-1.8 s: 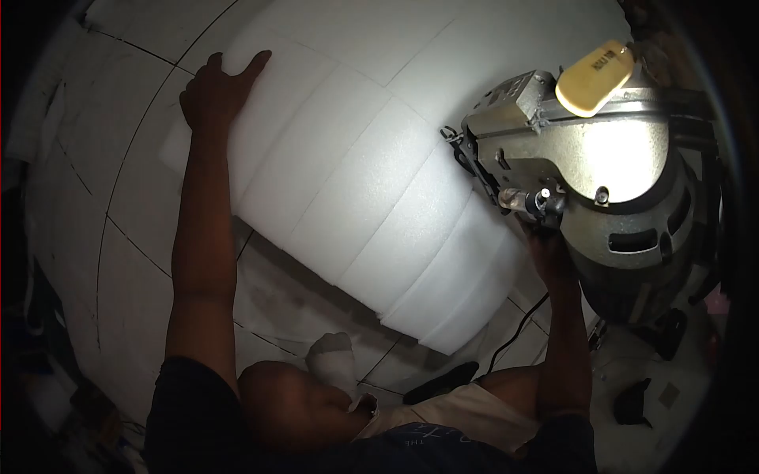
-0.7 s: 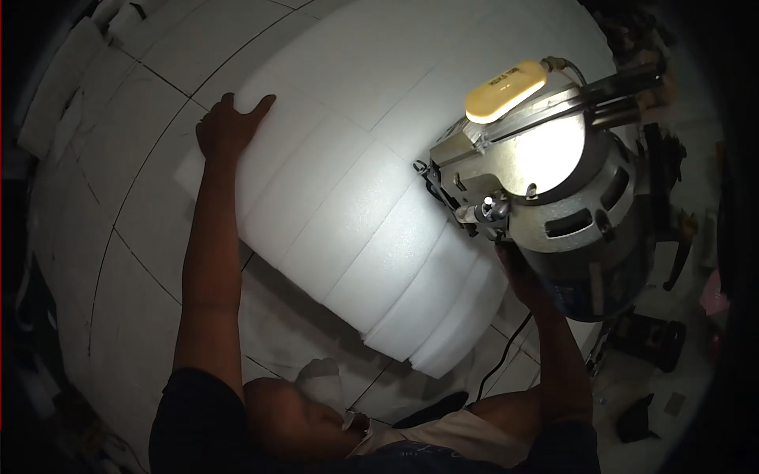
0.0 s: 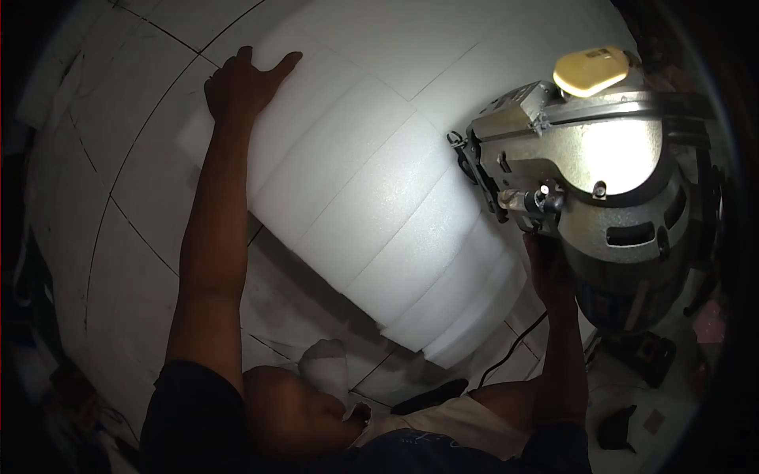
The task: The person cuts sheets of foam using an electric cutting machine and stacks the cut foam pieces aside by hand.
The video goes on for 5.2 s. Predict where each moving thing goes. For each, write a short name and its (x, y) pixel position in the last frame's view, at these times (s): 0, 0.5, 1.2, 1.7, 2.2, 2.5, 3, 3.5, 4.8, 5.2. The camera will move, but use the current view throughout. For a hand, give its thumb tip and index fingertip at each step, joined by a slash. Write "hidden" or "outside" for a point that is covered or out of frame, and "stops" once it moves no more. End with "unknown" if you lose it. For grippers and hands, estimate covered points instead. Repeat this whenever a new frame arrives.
electric cutting machine: (599, 190) (599, 193) (602, 198) (595, 200) (596, 201) (593, 207) (598, 216) (595, 219) (566, 195) (541, 165)
left hand: (297, 61)/(243, 54) (311, 67)/(252, 53) (323, 75)/(269, 58) (338, 86)/(283, 62) (346, 89)/(294, 67) (355, 96)/(303, 74) (359, 103)/(312, 81) (364, 111)/(321, 88) (373, 109)/(331, 90) (361, 98)/(316, 71)
right hand: (524, 245)/(530, 228) (519, 250)/(527, 233) (517, 251)/(528, 239) (517, 251)/(525, 241) (512, 259)/(524, 246) (508, 254)/(523, 238) (508, 253)/(524, 241) (501, 253)/(517, 243) (495, 228)/(527, 206) (513, 223)/(533, 208)

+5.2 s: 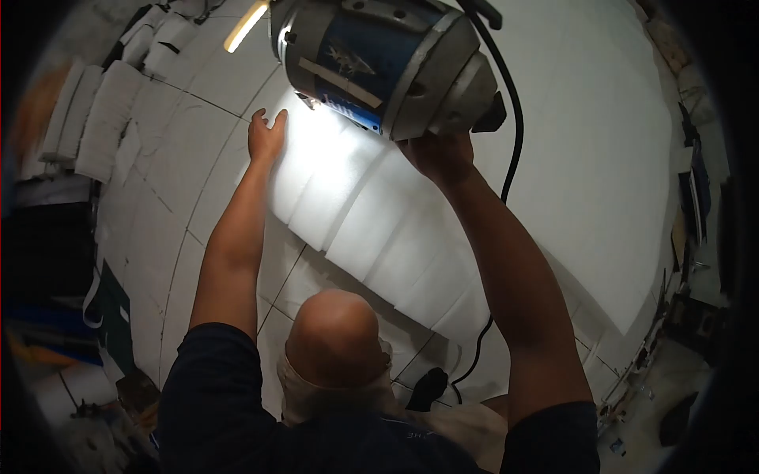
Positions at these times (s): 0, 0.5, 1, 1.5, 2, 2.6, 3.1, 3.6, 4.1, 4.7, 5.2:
electric cutting machine: (374, 65) (367, 57) (388, 54) (361, 49) (351, 46) (339, 36) (317, 35) (312, 28) (317, 26) (306, 29) (322, 32)
left hand: (284, 112)/(260, 111) (205, 173)/(190, 161) (294, 148)/(252, 142) (300, 154)/(261, 150) (301, 157)/(263, 152) (302, 156)/(265, 152) (301, 156)/(267, 154) (303, 156)/(267, 153) (303, 155)/(268, 151) stops
right hand: (398, 119)/(407, 98) (386, 123)/(402, 105) (379, 130)/(376, 117) (359, 128)/(366, 109) (350, 123)/(358, 103) (335, 117)/(341, 90) (318, 106)/(330, 89) (313, 100)/(328, 85) (316, 96)/(331, 73) (302, 90)/(331, 71) (314, 95)/(338, 83)

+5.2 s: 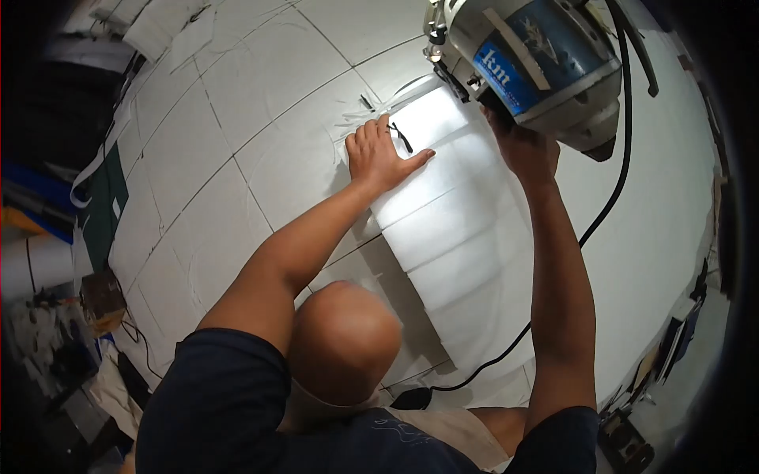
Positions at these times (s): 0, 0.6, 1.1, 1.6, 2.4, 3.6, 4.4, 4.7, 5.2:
white foam stack with black clip: (415, 124) (415, 124) (415, 124) (415, 124) (395, 125) (333, 147) (490, 25) outside outside
white foam stack: (496, 358) (496, 358) (496, 358) (496, 358) (517, 367) outside outside stops
left hand: (430, 155)/(383, 119) (432, 160)/(388, 120) (383, 109)/(377, 104) (371, 157)/(370, 157) (362, 140)/(365, 149) (328, 183)/(339, 194) (450, 171)/(465, 176) outside/(508, 450) outside
right hand: (486, 114)/(513, 118) (474, 320)/(493, 287) (491, 387)/(494, 380) (487, 387)/(485, 362) (490, 377)/(489, 362) outside outside outside outside

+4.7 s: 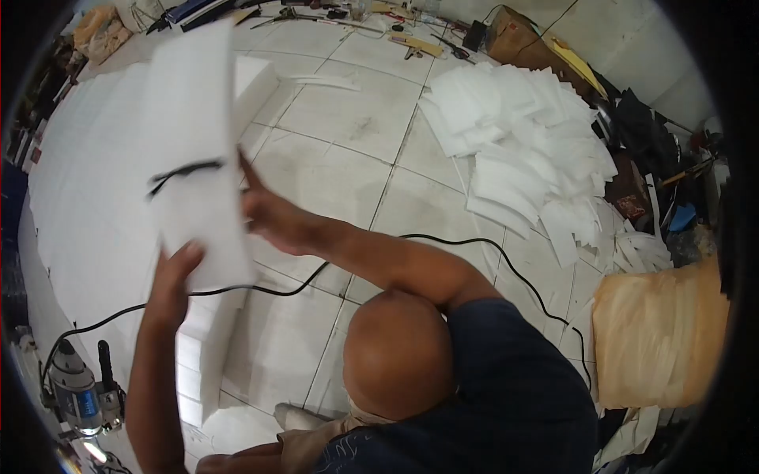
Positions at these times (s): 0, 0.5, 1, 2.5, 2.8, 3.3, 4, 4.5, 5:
white foam stack with black clip: (199, 166) (524, 122) (513, 114) (513, 114) (513, 114) (513, 114) (513, 114) hidden hidden
white foam stack: (190, 403) (190, 403) (190, 403) (182, 385) (194, 394) (193, 422) (127, 434) (105, 472) (212, 185)
white foam stack: (193, 277) (193, 277) (193, 277) (210, 259) (244, 220) (427, 171) (512, 168) stops
left hand: (176, 259)/(184, 237) (301, 227)/(277, 167) (128, 410)/(123, 398) (187, 399)/(200, 392) (198, 410)/(208, 402) (197, 436)/(200, 432) (188, 446)/(190, 444) outside (225, 227)/(224, 203)
right hand: (244, 221)/(245, 157) (515, 137)/(512, 139) (495, 120)/(522, 136) (216, 269)/(231, 266) (253, 232)/(259, 232) (430, 193)/(421, 189) (556, 231)/(557, 264) (454, 168)/(460, 147) (238, 210)/(239, 145)

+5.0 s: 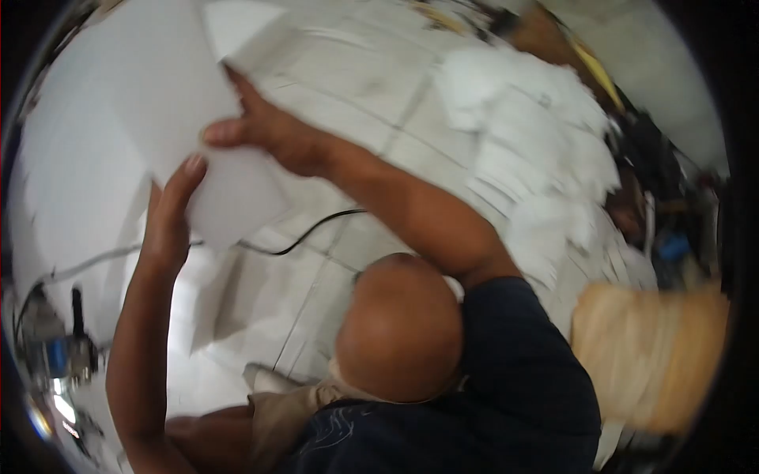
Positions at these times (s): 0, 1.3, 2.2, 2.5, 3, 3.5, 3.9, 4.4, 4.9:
white foam stack: (153, 318) (153, 318) (153, 318) (160, 313) (176, 334) (173, 331) (172, 327) (167, 352) (75, 312)
white foam stack: (171, 248) (171, 248) (171, 248) (178, 243) (224, 267) (440, 102) (440, 112) stops
left hand: (194, 163)/(203, 141) (148, 353)/(154, 349) (161, 319)/(173, 314) (168, 323)/(180, 313) (182, 347)/(189, 337) (172, 346)/(185, 337) (170, 344)/(183, 334) (173, 369)/(180, 364) (102, 380)/(94, 329)
right hand: (209, 141)/(228, 77) (265, 190)/(266, 174) (181, 248)/(201, 229) (181, 253)/(201, 235) (240, 274)/(235, 241) (465, 119)/(454, 123) (484, 135)/(499, 136) (297, 173)/(287, 137) (190, 334)/(114, 237)

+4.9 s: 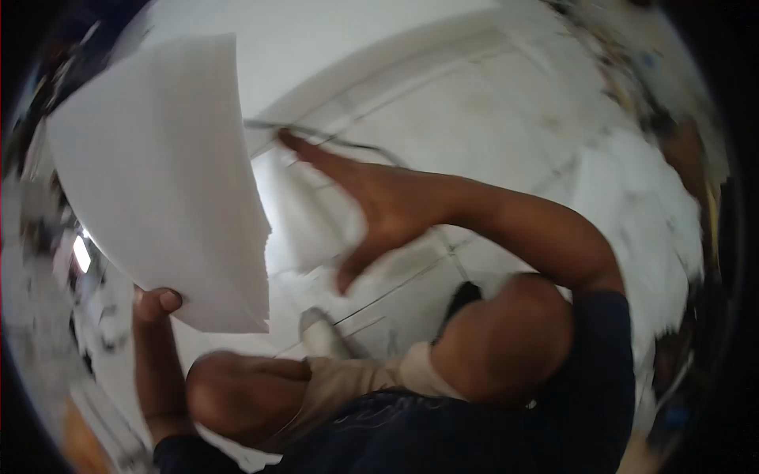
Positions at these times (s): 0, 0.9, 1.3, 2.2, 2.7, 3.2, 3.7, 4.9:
white foam stack: (172, 184) (645, 197) (637, 185) (637, 185) (637, 185) (637, 185) (637, 185) hidden
white foam stack: (296, 219) (296, 219) (296, 219) (312, 224) (327, 244) (561, 175) (679, 249) hidden
left hand: (170, 282)/(186, 213) (308, 155)/(307, 114) (226, 221)/(220, 223) (292, 221)/(306, 222) (310, 242)/(336, 245) (318, 246)/(322, 220) (280, 261)/(274, 238) (262, 353)/(252, 346)
right hand: (347, 291)/(296, 130) (670, 222)/(669, 224) (637, 207)/(660, 202) (316, 243)/(333, 205) (337, 259)/(337, 224) (561, 233)/(552, 213) (705, 237)/(700, 247) (551, 155)/(554, 139)

